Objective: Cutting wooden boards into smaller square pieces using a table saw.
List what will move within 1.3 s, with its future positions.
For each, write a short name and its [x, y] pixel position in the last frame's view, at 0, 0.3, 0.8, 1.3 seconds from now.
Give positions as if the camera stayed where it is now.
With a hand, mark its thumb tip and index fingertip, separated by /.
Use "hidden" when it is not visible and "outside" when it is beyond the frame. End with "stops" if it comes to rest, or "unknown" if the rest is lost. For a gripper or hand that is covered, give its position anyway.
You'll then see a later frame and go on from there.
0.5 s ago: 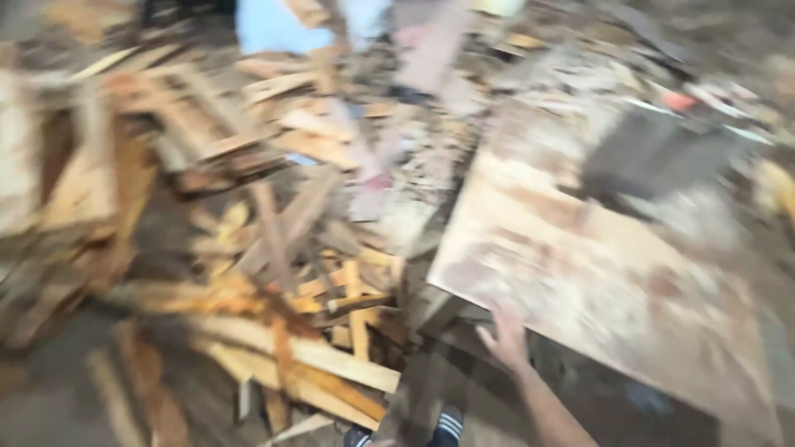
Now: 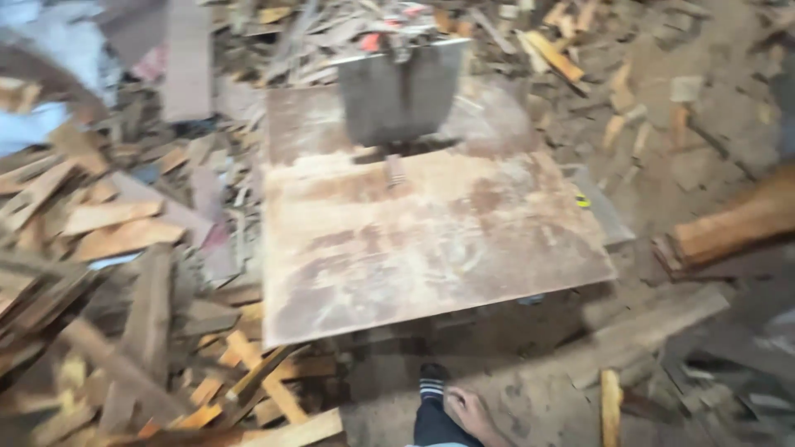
right hand: [449, 397]/[450, 387] [550, 396]/[553, 389] [548, 277]/[547, 273] [452, 191]/[452, 189]

